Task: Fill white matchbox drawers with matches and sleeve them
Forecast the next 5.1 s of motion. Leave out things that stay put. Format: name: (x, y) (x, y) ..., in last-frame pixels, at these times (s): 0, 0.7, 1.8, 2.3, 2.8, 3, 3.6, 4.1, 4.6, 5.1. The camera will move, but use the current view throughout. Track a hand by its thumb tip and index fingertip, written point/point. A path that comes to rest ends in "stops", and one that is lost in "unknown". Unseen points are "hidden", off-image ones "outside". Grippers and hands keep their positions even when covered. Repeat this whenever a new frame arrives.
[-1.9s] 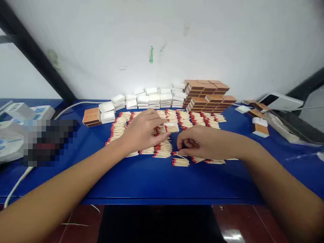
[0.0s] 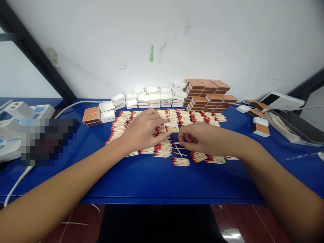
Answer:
pinch of red-tipped matches: (178, 143) (178, 142) (178, 142) (177, 141) (177, 141) (174, 133) hidden hidden hidden hidden
pinch of red-tipped matches: (180, 152) (180, 152) (180, 152) (180, 152) (180, 152) (180, 152) (180, 152) (180, 152) (179, 149) (175, 133)
right hand: (184, 145)/(188, 148) (182, 143)/(186, 146) (178, 142)/(184, 145) (181, 139)/(184, 143) (179, 139)/(184, 144) (176, 132)/(181, 136) (184, 143)/(187, 148) (182, 145)/(187, 148) (180, 150)/(186, 152) (177, 134)/(184, 137)

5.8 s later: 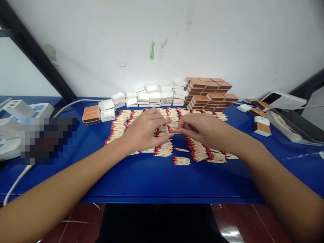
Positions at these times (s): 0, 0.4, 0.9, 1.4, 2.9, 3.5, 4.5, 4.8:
red-tipped match: (182, 150) (182, 150) (182, 150) (182, 150) (176, 127) hidden hidden hidden
right hand: (177, 130)/(184, 134) (178, 130)/(184, 135) (178, 130)/(185, 131) (180, 129)/(188, 132) (177, 129)/(181, 130) (178, 131)/(182, 133) (187, 152)/(188, 154) (187, 153)/(188, 154)

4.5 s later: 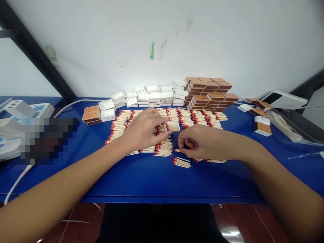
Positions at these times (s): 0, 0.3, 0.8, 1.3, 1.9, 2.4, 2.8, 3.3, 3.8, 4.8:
pinch of red-tipped matches: (179, 151) (179, 151) (179, 149) (178, 147) (175, 126) hidden hidden hidden hidden hidden
pinch of red-tipped matches: hidden hidden hidden (183, 153) (183, 153) (181, 152) (180, 154) (179, 155) (177, 139) hidden
right hand: (186, 152)/(188, 154) (187, 153)/(188, 154) (188, 148)/(188, 151) (184, 147)/(186, 150) (178, 127)/(181, 129) (187, 153)/(190, 156) (187, 156)/(190, 156) (188, 155)/(192, 158) (182, 140)/(187, 143) (179, 164)/(189, 162)

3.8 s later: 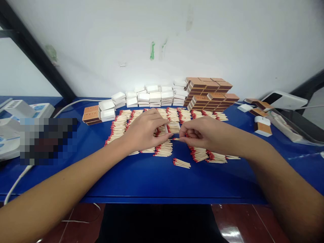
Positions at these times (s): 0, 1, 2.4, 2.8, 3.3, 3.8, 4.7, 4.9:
pinch of red-tipped matches: (182, 163) (180, 163) (179, 151) (179, 148) (176, 129) hidden hidden hidden
pinch of red-tipped matches: hidden hidden hidden (181, 155) (181, 155) (180, 155) (177, 148) (176, 132)
right hand: (182, 140)/(187, 144) (180, 164)/(189, 162) (188, 150)/(189, 154) (188, 148)/(191, 151) (180, 130)/(181, 132) (183, 154)/(185, 155) (182, 148)/(186, 152) (179, 132)/(183, 135)

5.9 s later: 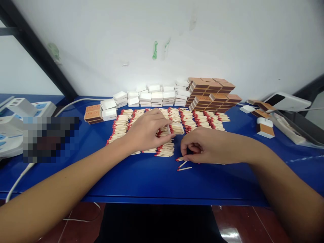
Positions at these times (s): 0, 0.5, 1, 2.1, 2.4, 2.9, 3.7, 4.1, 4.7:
red-tipped match: (181, 159) (180, 149) (178, 126) hidden hidden hidden hidden hidden hidden
left hand: (177, 135)/(171, 130) (176, 136)/(170, 131) (179, 137)/(175, 129) (179, 135)/(177, 128) (179, 134)/(180, 123) (180, 134)/(181, 121) (179, 131)/(180, 121) (180, 133)/(181, 123) (178, 131)/(178, 119)
right hand: (186, 158)/(189, 161) (187, 149)/(190, 152) (182, 125)/(184, 127) (184, 123)/(189, 127) (184, 122)/(190, 126) (182, 120)/(189, 124) (180, 129)/(181, 128) (179, 128)/(183, 131) (178, 123)/(181, 126)

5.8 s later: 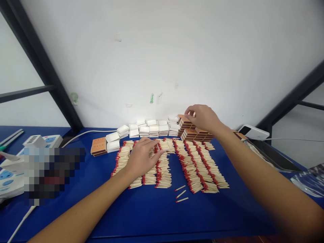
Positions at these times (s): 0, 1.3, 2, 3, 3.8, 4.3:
white matchbox drawer: (166, 146) (167, 146) (161, 140) (168, 145) (171, 149) (164, 158)
orange matchbox sleeve: (184, 118) (185, 119) (177, 152) (180, 145) (181, 148) (174, 157)
left hand: (165, 151)/(162, 142) (165, 153)/(163, 144) (159, 145)/(157, 137) (166, 151)/(164, 142) (170, 156)/(169, 143) (177, 169)/(175, 151)
right hand: (186, 115)/(186, 117) (189, 120)/(187, 121) (180, 155)/(179, 156) (182, 143)/(179, 141) (181, 142)/(175, 144) (177, 150)/(165, 149)

